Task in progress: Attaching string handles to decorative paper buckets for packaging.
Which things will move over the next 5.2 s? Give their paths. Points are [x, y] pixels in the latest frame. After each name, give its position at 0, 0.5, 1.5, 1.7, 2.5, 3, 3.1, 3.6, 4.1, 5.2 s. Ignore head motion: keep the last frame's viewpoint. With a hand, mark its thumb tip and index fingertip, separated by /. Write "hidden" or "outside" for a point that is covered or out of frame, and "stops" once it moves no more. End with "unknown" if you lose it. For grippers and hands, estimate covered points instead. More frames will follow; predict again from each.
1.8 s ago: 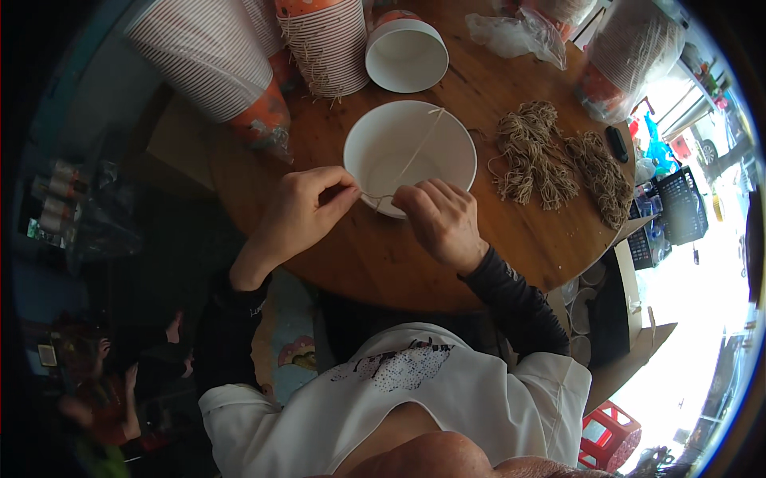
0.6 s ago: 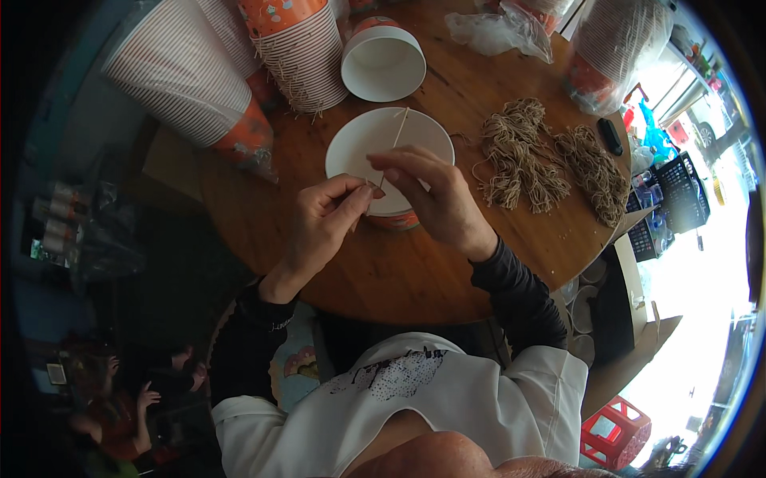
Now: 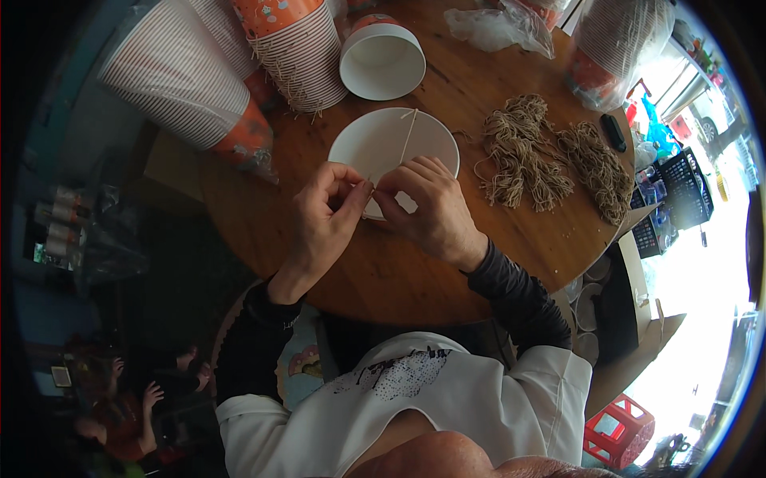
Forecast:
orange paper bucket: [394, 160] [393, 160] [390, 168] [390, 168] [397, 164] [376, 179] [383, 187] [405, 181] [385, 168] outside
beige string handle: [406, 143] [407, 139] [400, 149] [399, 149] [410, 135] [405, 168] [418, 185] [445, 187] [415, 195] hidden
left hand: [367, 185]/[365, 184] [371, 194]/[370, 190] [368, 200]/[376, 198] [368, 203]/[376, 205] [386, 197]/[379, 173] [384, 207]/[384, 202] [381, 215]/[378, 213] [382, 244]/[381, 240] [365, 213]/[361, 210] outside
right hand: [382, 198]/[389, 192] [391, 192]/[392, 186] [396, 187]/[393, 180] [395, 186]/[392, 179] [392, 184]/[390, 173] [404, 168]/[403, 150] [435, 141]/[434, 130] [499, 102]/[505, 124] [449, 176]/[450, 176] [429, 205]/[422, 192]

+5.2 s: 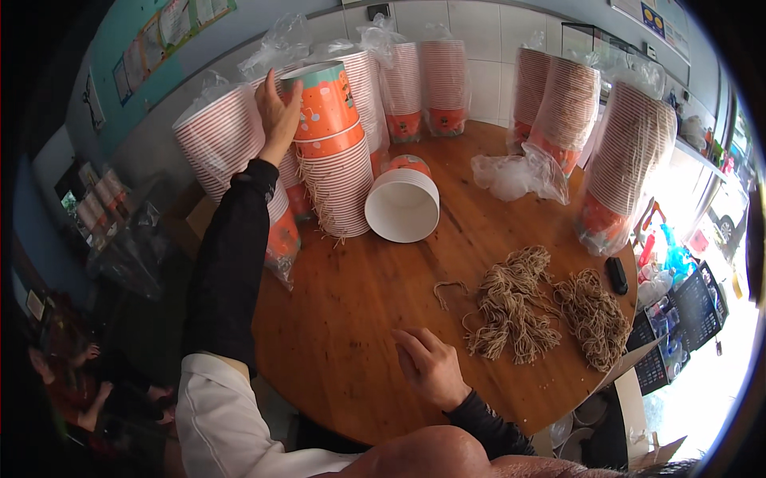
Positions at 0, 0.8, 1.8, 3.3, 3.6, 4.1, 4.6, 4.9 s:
orange paper bucket: [318, 105] [316, 137] stops
orange paper bucket: [402, 207] [402, 207] [397, 212] [386, 266] stops
left hand: [302, 84]/[276, 73] [366, 230]/[354, 217] [376, 233]/[374, 225] [357, 281]/[355, 263] [358, 283]/[353, 260] [345, 290]/[334, 261] [407, 322]/[415, 317] [416, 321]/[429, 327]
right hand: [404, 347]/[398, 335] [425, 323]/[420, 315] [430, 225]/[436, 207] [454, 300]/[452, 291] [495, 299]/[505, 293] [504, 299]/[513, 304] [444, 303]/[443, 313] [435, 305]/[432, 312]

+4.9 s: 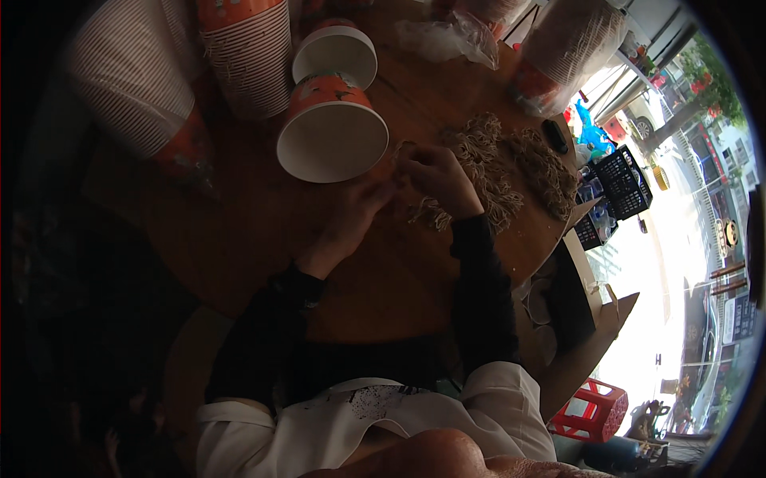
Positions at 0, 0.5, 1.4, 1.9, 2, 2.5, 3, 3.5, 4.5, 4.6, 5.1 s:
orange paper bucket: [332, 130] [332, 130] [332, 130] [332, 130] [332, 130] [334, 128] [348, 127] [371, 123] [328, 123] [341, 123] [330, 128]
beige string handle: [399, 153] [390, 164] [394, 155] [388, 159] [382, 167] [378, 165] [379, 176] [384, 178] [410, 174] [406, 174] [399, 179]
left hand: [385, 181]/[398, 186] [320, 176]/[321, 191] [357, 182]/[370, 186] [358, 181]/[366, 181] [362, 184]/[369, 183] [351, 167]/[363, 172] [356, 175]/[361, 191] [370, 189]/[370, 171] [339, 178]/[338, 170] [337, 180]/[340, 171] [351, 177]/[346, 164]
right hand: [401, 161]/[398, 169] [460, 143]/[466, 144] [372, 191]/[365, 179] [389, 174]/[386, 169] [383, 181]/[379, 180] [387, 173]/[385, 182] [382, 178]/[378, 182] [403, 169]/[403, 169] [354, 185]/[353, 176] [350, 193]/[348, 186] [343, 210]/[339, 201]

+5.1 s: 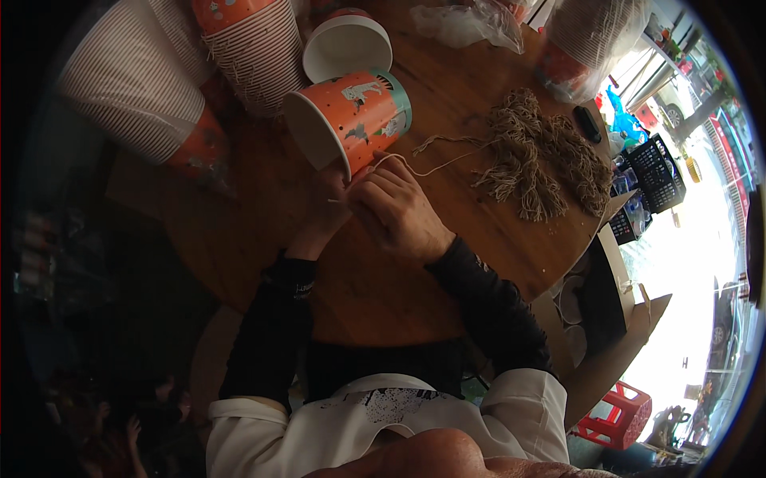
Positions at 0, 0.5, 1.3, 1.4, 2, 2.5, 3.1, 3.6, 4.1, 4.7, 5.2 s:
orange paper bucket: [348, 121] [369, 118] [370, 122] [371, 121] [366, 122] [365, 123] [380, 113] [336, 126] [339, 116] [352, 122] [347, 121]
beige string handle: [421, 173] [433, 174] [445, 163] [445, 163] [453, 159] [452, 159] [450, 159] [447, 162] [449, 159] [412, 161] [411, 153]
left hand: [370, 172]/[366, 158] [372, 171]/[373, 165] [378, 168]/[375, 154] [379, 168]/[376, 154] [375, 166]/[382, 152] [376, 159]/[382, 150] [363, 153]/[371, 149] [387, 172]/[393, 162] [380, 158]/[381, 147] [402, 171]/[403, 163] [384, 158]/[396, 160]
right hand: [360, 208]/[355, 199] [365, 193]/[365, 187] [384, 169]/[386, 167] [384, 169]/[386, 167] [394, 161]/[396, 159] [392, 163]/[396, 161] [384, 168]/[396, 152] [394, 162]/[394, 148] [393, 164]/[393, 157] [415, 184]/[416, 177] [418, 161]/[419, 152]

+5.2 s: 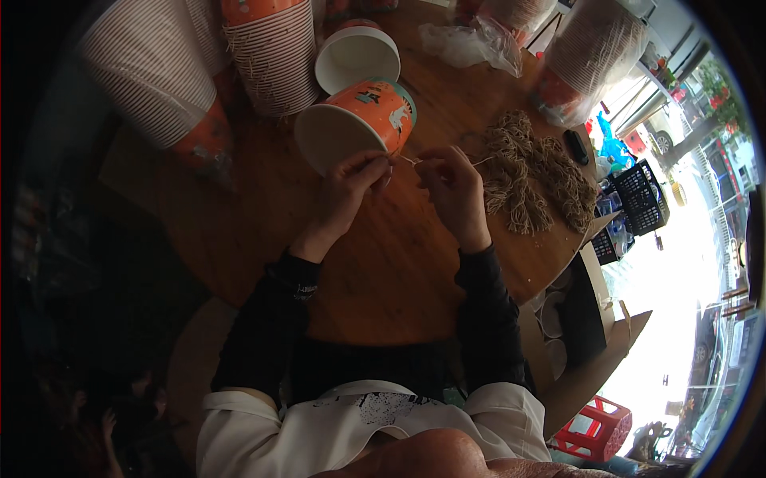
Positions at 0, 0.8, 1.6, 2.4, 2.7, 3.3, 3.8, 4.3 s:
beige string handle: [413, 161] [413, 162] [410, 171] [395, 169] [392, 170] [395, 178] [410, 188] [403, 201]
left hand: [388, 164]/[399, 166] [401, 175]/[405, 172] [402, 180]/[411, 177] [388, 170]/[390, 171] [385, 173]/[386, 170] [387, 181]/[389, 174] [382, 173]/[389, 173] [383, 172]/[394, 173]
right hand: [419, 169]/[421, 161] [421, 163]/[422, 159] [405, 177]/[408, 167] [400, 179]/[404, 172] [396, 182]/[401, 175] [402, 183]/[402, 172] [398, 182]/[399, 173] [405, 171]/[402, 172]

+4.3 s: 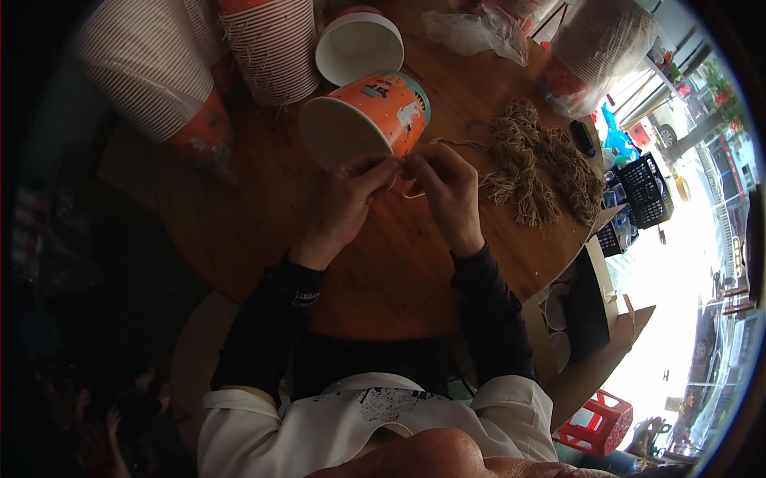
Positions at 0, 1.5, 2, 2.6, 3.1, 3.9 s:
orange paper bucket: [364, 119] [371, 121] [405, 273] [336, 207] [405, 166] [365, 186]
beige string handle: [409, 192] [421, 158] [428, 192] [420, 133] [449, 78] [347, 109]
left hand: [388, 162]/[400, 163] [415, 171]/[421, 162] [408, 107]/[403, 101] [407, 113]/[404, 112] [420, 115]/[415, 111] [338, 115]/[334, 117]
right hand: [412, 161]/[408, 162] [430, 160]/[427, 155] [426, 90]/[419, 81] [420, 85]/[413, 91] [480, 25]/[473, 23] [358, 91]/[357, 88]

